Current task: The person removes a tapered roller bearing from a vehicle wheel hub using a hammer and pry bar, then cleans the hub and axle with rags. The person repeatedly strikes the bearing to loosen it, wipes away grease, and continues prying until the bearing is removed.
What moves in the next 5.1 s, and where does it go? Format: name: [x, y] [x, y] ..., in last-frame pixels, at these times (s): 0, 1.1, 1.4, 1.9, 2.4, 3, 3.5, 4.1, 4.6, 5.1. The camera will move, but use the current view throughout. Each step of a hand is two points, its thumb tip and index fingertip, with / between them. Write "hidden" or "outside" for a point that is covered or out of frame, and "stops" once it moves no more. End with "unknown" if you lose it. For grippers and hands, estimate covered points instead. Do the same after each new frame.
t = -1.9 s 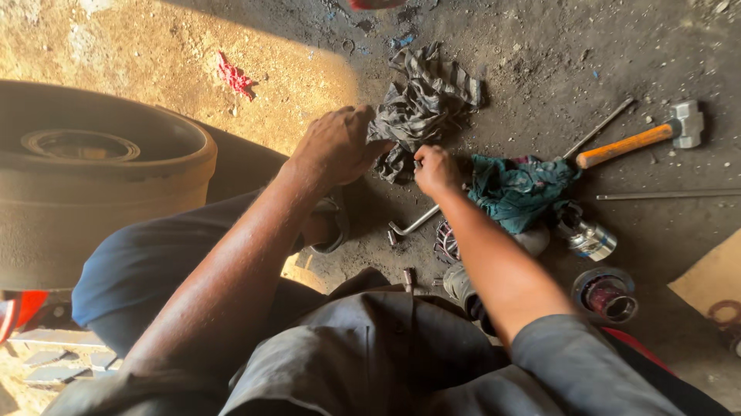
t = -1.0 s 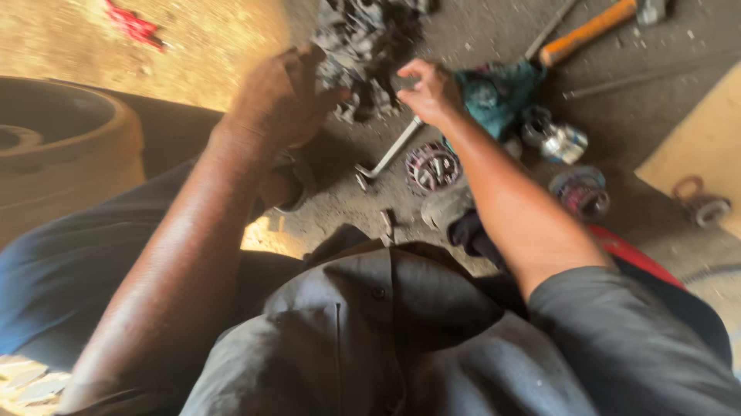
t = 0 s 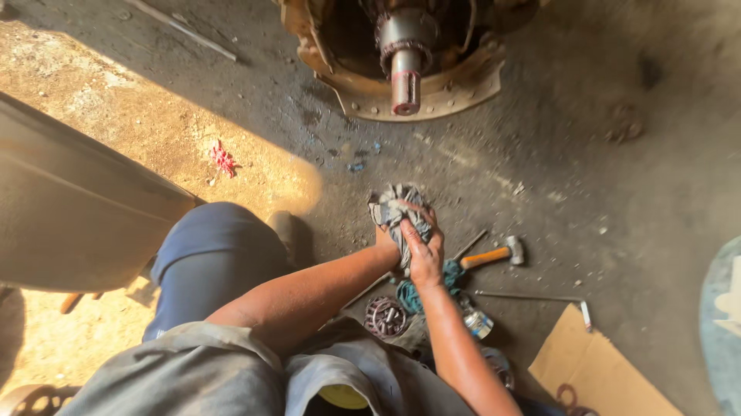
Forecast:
gray striped rag: [402, 217] [400, 81] [406, 56] [386, 190] [437, 92] [432, 76] [436, 237] [434, 107] [404, 51] [395, 83]
left hand: [410, 196]/[419, 200] [424, 299]/[421, 281] [420, 302]/[416, 285] [404, 286]/[403, 269] [418, 301]/[426, 284] [421, 311]/[422, 289] [413, 308]/[410, 285] [413, 160]/[394, 127] [424, 249]/[415, 230] [408, 238]/[395, 222]
right hand: [402, 220]/[403, 203] [390, 66]/[373, 64] [406, 34]/[412, 16] [390, 168]/[398, 159] [455, 40]/[473, 35] [387, 102]/[393, 76] [448, 215]/[453, 202] [455, 119]/[474, 83] [392, 53]/[374, 48] [354, 79]/[360, 56]

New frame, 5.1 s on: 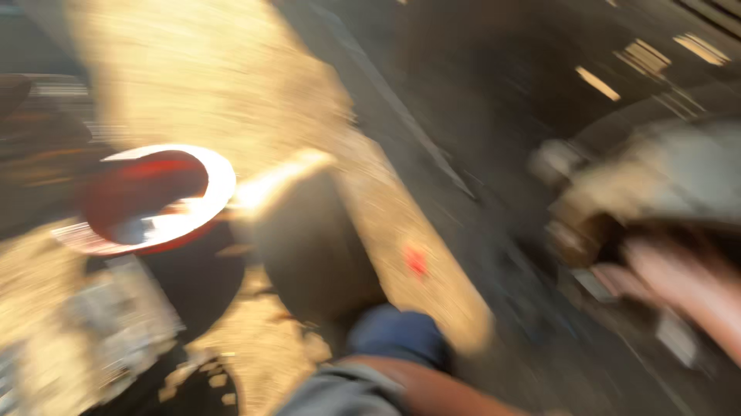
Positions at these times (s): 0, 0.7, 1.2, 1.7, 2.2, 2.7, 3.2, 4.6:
gray striped rag: [660, 312] [693, 267] [569, 370] outside [639, 310] [739, 301] [736, 285] [734, 255]
left hand: outside outside outside outside/[601, 406] [619, 318]/[617, 287] [739, 295]/outside [739, 308]/outside [695, 265]/[712, 231]
right hand: [603, 280]/[617, 259] outside [585, 358]/[593, 357] outside outside outside outside outside

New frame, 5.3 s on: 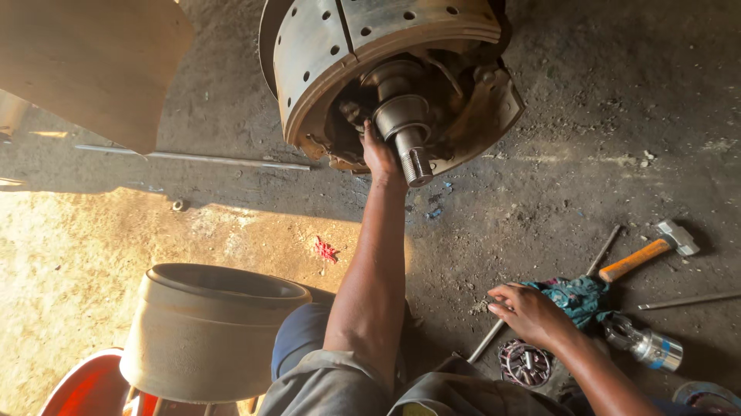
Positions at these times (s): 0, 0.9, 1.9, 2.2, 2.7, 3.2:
gray striped rag: [357, 116] [500, 236] [402, 110] [438, 81] [400, 145] [502, 190]
left hand: [364, 121]/[375, 117] [451, 213]/[447, 208] [484, 306]/[466, 281] [471, 311]/[455, 284] [481, 321]/[477, 297] [480, 333]/[471, 308]
right hand: [491, 306]/[493, 295] [560, 243]/[531, 243] [410, 120]/[404, 86] [443, 81]/[436, 73] [423, 119]/[398, 124] [520, 153]/[501, 159]

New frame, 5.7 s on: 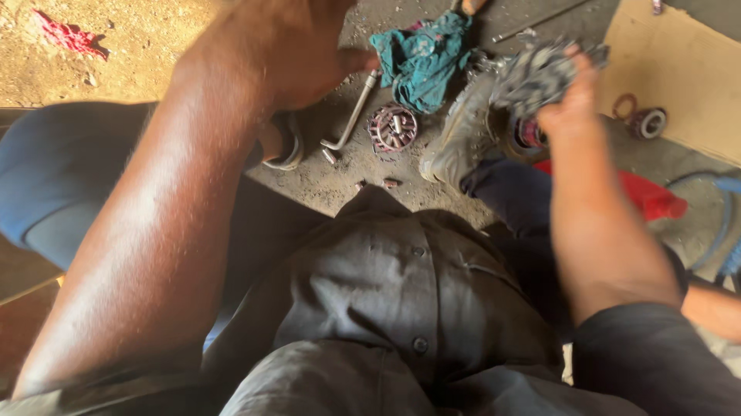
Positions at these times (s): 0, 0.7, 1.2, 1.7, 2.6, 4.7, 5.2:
gray striped rag: [538, 75] [459, 106] hidden hidden outside outside outside
right hand: [574, 40]/[558, 40] [455, 138]/[463, 114] unknown

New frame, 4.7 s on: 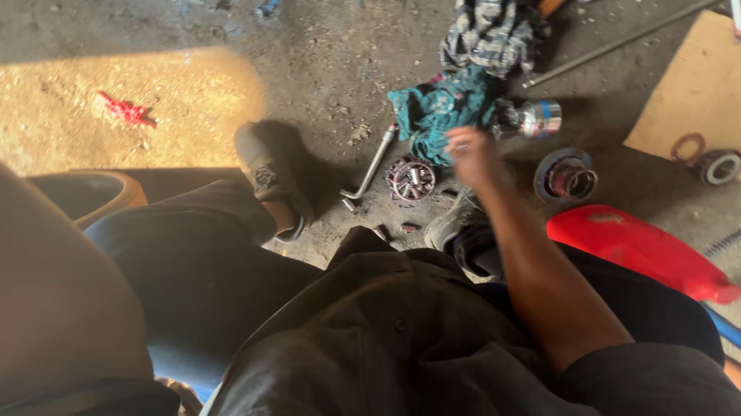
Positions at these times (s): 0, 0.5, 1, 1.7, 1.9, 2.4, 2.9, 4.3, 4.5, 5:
gray striped rag: [491, 35] [491, 35] [491, 35] [491, 35] [491, 35] [491, 35] [491, 35] [491, 35] [491, 35] [484, 18]
long L-shaped steel bar: [622, 40] [622, 40] [597, 60] [601, 37] [603, 28] outside outside [295, 208] [258, 232] [272, 271]
right hand: [448, 147]/[445, 148] [566, 82]/[568, 75] [545, 68]/[552, 57] [585, 62]/[579, 75] [577, 101]/[556, 115] [462, 173]/[432, 187] [380, 158]/[369, 176] [581, 132]/[575, 128] [511, 128]/[510, 126] [472, 42]/[485, 38]

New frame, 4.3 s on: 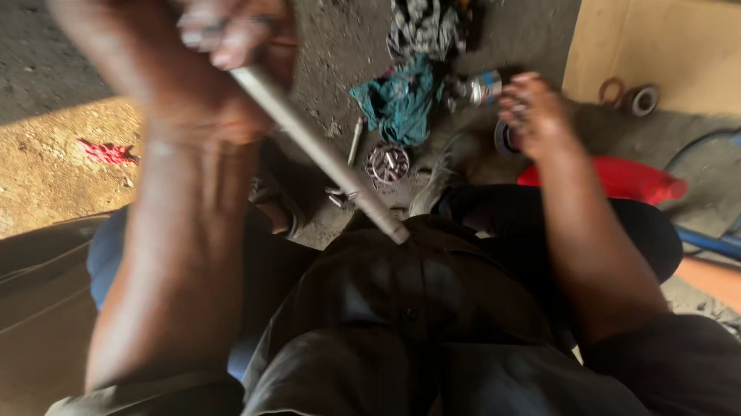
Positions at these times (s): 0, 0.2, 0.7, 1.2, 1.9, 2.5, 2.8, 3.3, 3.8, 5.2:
gray striped rag: [426, 28] [426, 28] [417, 12] [358, 14] stops
long L-shaped steel bar: [295, 125] [272, 123] [291, 127] [306, 56] outside outside outside outside outside outside
hammer with orange handle: outside outside outside outside outside [275, 154] hidden [526, 97] [475, 116] [452, 120]
left hand: outside/[155, 6] outside/[112, 16] [41, 81]/[106, 152] outside/[140, 88] outside/[303, 75] [333, 9]/[349, 114] [506, 28]/[472, 184] [403, 21]/[418, 121] outside/[359, 74] [305, 13]/[343, 109]
right hand: [521, 77]/[516, 77] [464, 95]/[463, 95] [413, 36]/[423, 31] [431, 26]/[454, 28] [448, 49]/[445, 36] [397, 200]/[400, 208] outside [502, 111]/[509, 102] [456, 141]/[470, 133] [442, 148]/[452, 142]

